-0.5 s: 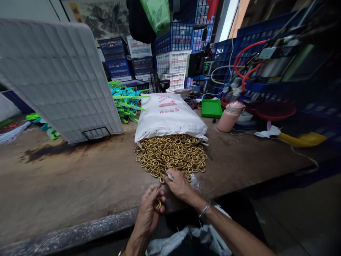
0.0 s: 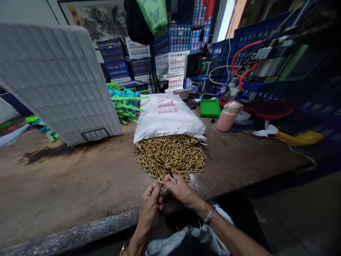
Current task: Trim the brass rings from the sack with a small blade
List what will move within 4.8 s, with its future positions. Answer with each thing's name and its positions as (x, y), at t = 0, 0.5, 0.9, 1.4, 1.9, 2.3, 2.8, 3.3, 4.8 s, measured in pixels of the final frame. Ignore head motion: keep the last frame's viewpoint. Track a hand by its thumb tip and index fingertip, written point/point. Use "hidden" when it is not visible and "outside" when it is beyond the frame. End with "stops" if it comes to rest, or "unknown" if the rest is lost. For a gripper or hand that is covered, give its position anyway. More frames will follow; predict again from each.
small blade with white handle: (172, 178) (169, 180) (170, 179) (169, 182) (170, 182) (164, 189) (171, 179) (167, 163) (168, 182)
brass ring: (161, 184) (162, 186) (162, 186) (161, 188) (161, 187) (159, 190) (162, 192) hidden hidden
right hand: (164, 183)/(166, 186) (163, 180)/(165, 188) (163, 180)/(166, 188) (162, 182)/(167, 188) (166, 182)/(166, 187) (173, 195)/(165, 190) (179, 185)/(172, 181) (172, 166)/(171, 161) (161, 180)/(163, 189)

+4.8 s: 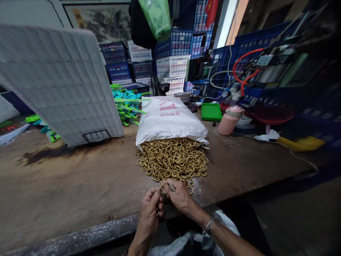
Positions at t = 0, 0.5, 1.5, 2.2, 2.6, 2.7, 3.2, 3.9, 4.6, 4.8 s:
small blade with white handle: (171, 186) (171, 186) (171, 189) (171, 175) (171, 175) (175, 174) (175, 183) (175, 181) (171, 185) (171, 187)
brass ring: (162, 189) (163, 191) (165, 198) hidden hidden hidden hidden hidden hidden hidden
brass ring: hidden hidden hidden hidden hidden hidden (165, 187) (165, 187) (164, 195) (164, 195)
left hand: (160, 190)/(160, 193) (163, 190)/(164, 200) (167, 197)/(167, 206) (158, 194)/(159, 192) (158, 194)/(160, 196) (158, 193)/(159, 197) (162, 194)/(161, 188) (162, 195)/(160, 193) (163, 201)/(167, 195) (164, 200)/(167, 199)
right hand: (164, 184)/(166, 193) (164, 184)/(170, 193) (180, 195)/(174, 192) (177, 179)/(174, 175) (178, 178)/(174, 177) (180, 178)/(175, 177) (168, 183)/(169, 190) (168, 185)/(171, 192) (165, 191)/(170, 198) (167, 191)/(170, 200)

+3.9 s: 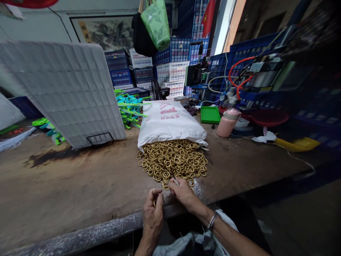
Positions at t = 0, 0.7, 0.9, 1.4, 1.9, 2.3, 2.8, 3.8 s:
small blade with white handle: (175, 181) (172, 184) (172, 186) (170, 186) (172, 185) (169, 192) (171, 186) (167, 176)
brass ring: (166, 186) (165, 194) (165, 193) (164, 192) (165, 191) (164, 192) (164, 194) hidden
left hand: (163, 194)/(161, 192) (165, 200)/(168, 194) (165, 198)/(168, 198) (166, 192)/(166, 199) (166, 193)/(167, 201) (163, 190)/(163, 198) (164, 192)/(163, 201) (150, 187)/(155, 192)
right hand: (169, 184)/(172, 191) (166, 190)/(171, 196) (168, 191)/(171, 198) (165, 187)/(169, 197) (165, 187)/(168, 201) (171, 194)/(169, 198) (178, 194)/(172, 190) (170, 178)/(167, 175)

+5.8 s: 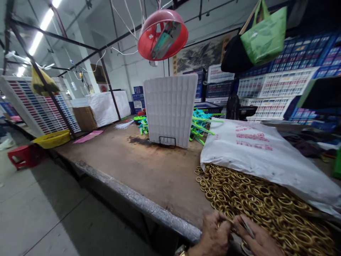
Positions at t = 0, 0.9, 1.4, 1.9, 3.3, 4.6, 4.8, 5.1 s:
small blade with white handle: (248, 228) (260, 221) (257, 221) (256, 222) (249, 234) (268, 234) (271, 241) (252, 255)
bunch of brass rings: hidden hidden hidden hidden hidden hidden (229, 237) (217, 232)
brass ring: hidden (241, 222) (238, 226) (239, 223) (245, 228) hidden hidden hidden
left hand: (232, 222)/(232, 226) (243, 223)/(241, 230) (239, 217)/(238, 222) (241, 216)/(237, 221) (249, 226)/(242, 235) (245, 231)/(243, 240) (238, 223)/(234, 227) (224, 217)/(224, 222)
right hand: (232, 220)/(235, 229) (246, 214)/(246, 233) (241, 216)/(244, 229) (241, 214)/(239, 221) (257, 247)/(245, 239) (251, 222)/(255, 242) (261, 235)/(266, 249) outside

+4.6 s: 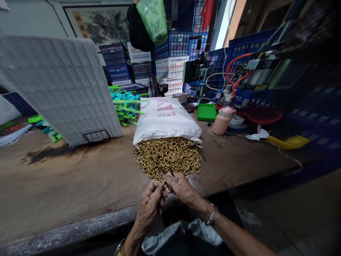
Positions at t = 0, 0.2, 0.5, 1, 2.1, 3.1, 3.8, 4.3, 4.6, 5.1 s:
small blade with white handle: (173, 176) (177, 177) (173, 191) (170, 187) (180, 181) (178, 194) (182, 184) (180, 183) (185, 185) (184, 186)
bunch of brass rings: hidden (153, 199) (147, 201) (150, 201) hidden hidden (163, 232) hidden hidden hidden
brass ring: hidden hidden hidden hidden (171, 184) (174, 192) hidden hidden hidden hidden
brass ring: hidden hidden hidden hidden hidden hidden hidden hidden (178, 189) (176, 197)
left hand: (161, 186)/(163, 191) (157, 184)/(157, 187) (150, 185)/(151, 188) (154, 184)/(153, 190) (172, 182)/(172, 189) (176, 191)/(174, 197) (167, 215)/(167, 218) (166, 216)/(163, 215) (169, 212)/(169, 222) (175, 202)/(175, 196)
right hand: (165, 176)/(169, 187) (172, 177)/(175, 184) (179, 194)/(174, 190) (178, 188)/(172, 186) (172, 181)/(174, 188) (185, 202)/(175, 196) (188, 188)/(184, 184) (185, 185)/(183, 182) (182, 187)/(182, 188) (178, 195)/(178, 195)

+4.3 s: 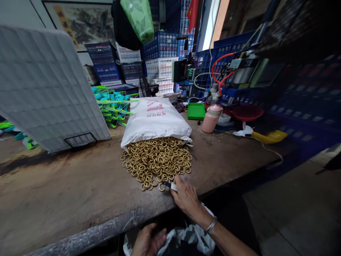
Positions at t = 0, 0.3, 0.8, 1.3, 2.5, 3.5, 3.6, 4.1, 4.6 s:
small blade with white handle: (170, 186) (175, 187) (174, 188) (172, 189) (168, 191) (166, 189) (165, 190) (165, 189) (160, 196)
brass ring: hidden (169, 192) (166, 202) (164, 199) (161, 204) hidden hidden hidden hidden
left hand: (158, 222)/(154, 222) (160, 218)/(160, 229) (164, 207)/(165, 200) (164, 200)/(166, 204) (160, 203)/(160, 210) (154, 193)/(155, 191) (156, 193)/(157, 194) (156, 196)/(158, 207) (156, 196)/(156, 206)
right hand: (175, 187)/(174, 184) (172, 190)/(173, 191) (168, 199)/(168, 199) (165, 194)/(167, 200) (177, 198)/(170, 193) (161, 188)/(163, 192) (159, 190)/(161, 194) (159, 189)/(160, 196) (167, 200)/(162, 198)

